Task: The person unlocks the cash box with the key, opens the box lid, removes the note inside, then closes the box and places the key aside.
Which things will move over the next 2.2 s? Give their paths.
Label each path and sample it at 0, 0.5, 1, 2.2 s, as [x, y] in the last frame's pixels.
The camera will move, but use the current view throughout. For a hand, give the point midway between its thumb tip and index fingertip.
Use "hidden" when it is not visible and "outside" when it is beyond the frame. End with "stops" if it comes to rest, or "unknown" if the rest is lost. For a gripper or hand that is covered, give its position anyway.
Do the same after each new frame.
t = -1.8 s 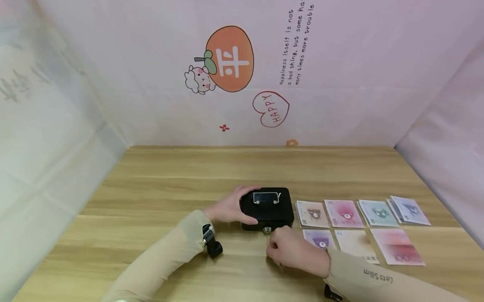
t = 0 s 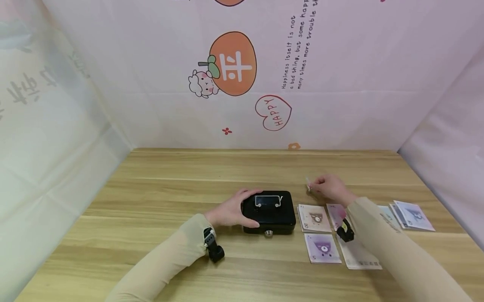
right hand: [317, 190] [318, 191] [320, 187] [342, 177]

